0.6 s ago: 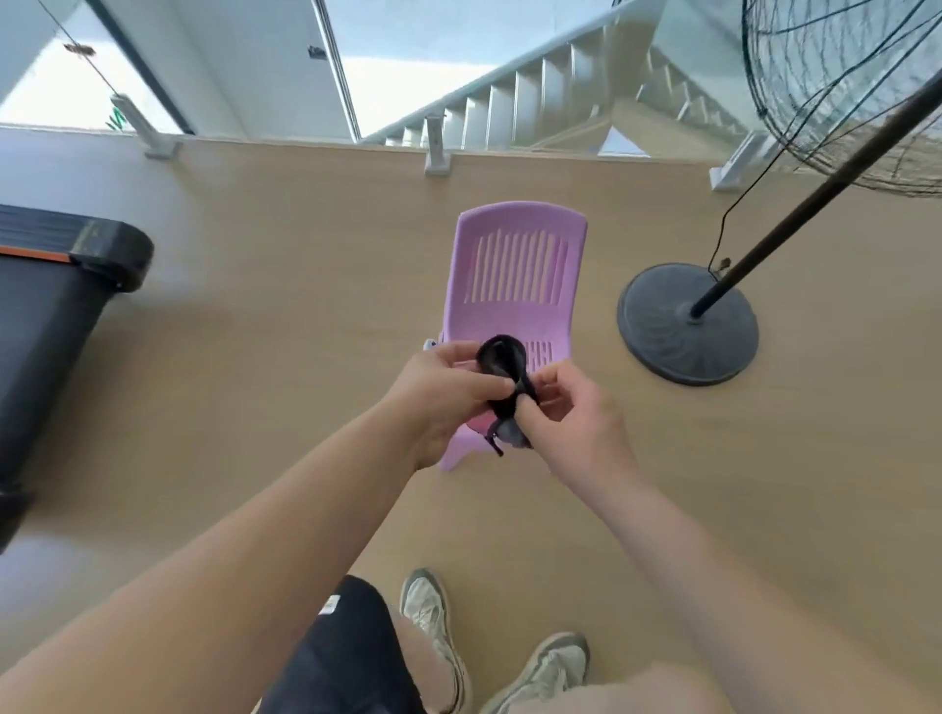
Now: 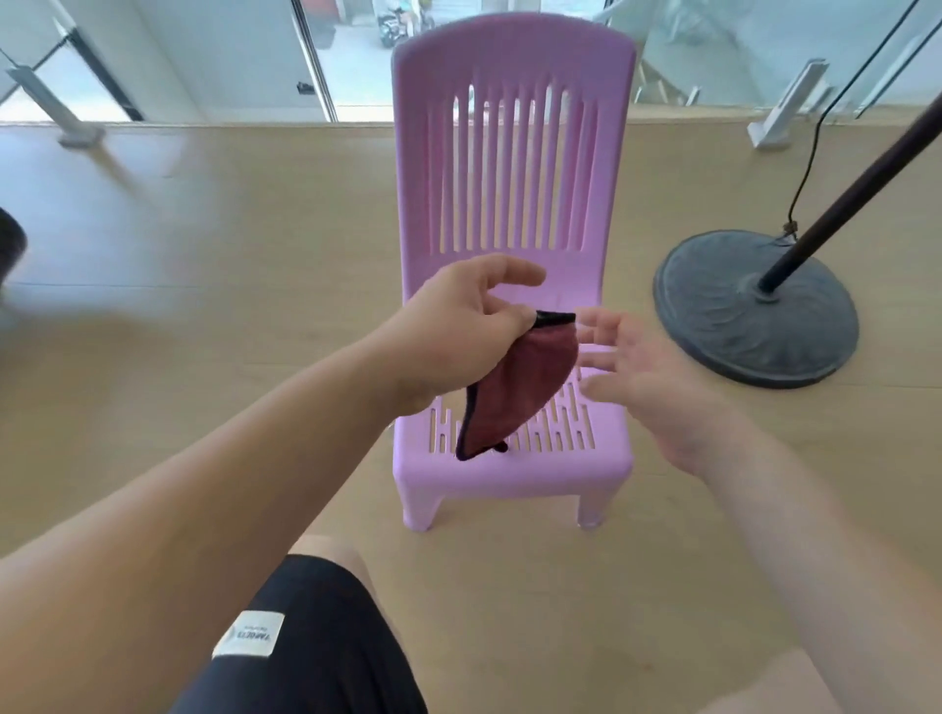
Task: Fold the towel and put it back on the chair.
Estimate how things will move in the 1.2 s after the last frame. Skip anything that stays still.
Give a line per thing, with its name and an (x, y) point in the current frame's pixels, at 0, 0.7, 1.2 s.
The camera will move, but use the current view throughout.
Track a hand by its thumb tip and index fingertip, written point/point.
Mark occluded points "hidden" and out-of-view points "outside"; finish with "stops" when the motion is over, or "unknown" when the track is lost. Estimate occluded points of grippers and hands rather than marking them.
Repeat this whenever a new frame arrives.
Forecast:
dark red towel with black trim: (515, 380) (540, 381) (548, 405)
left hand: (526, 308)/(545, 278) (544, 297)/(559, 286) (559, 442)/(584, 403)
right hand: (580, 387)/(569, 329) (582, 392)/(577, 382) (597, 394)/(581, 391)

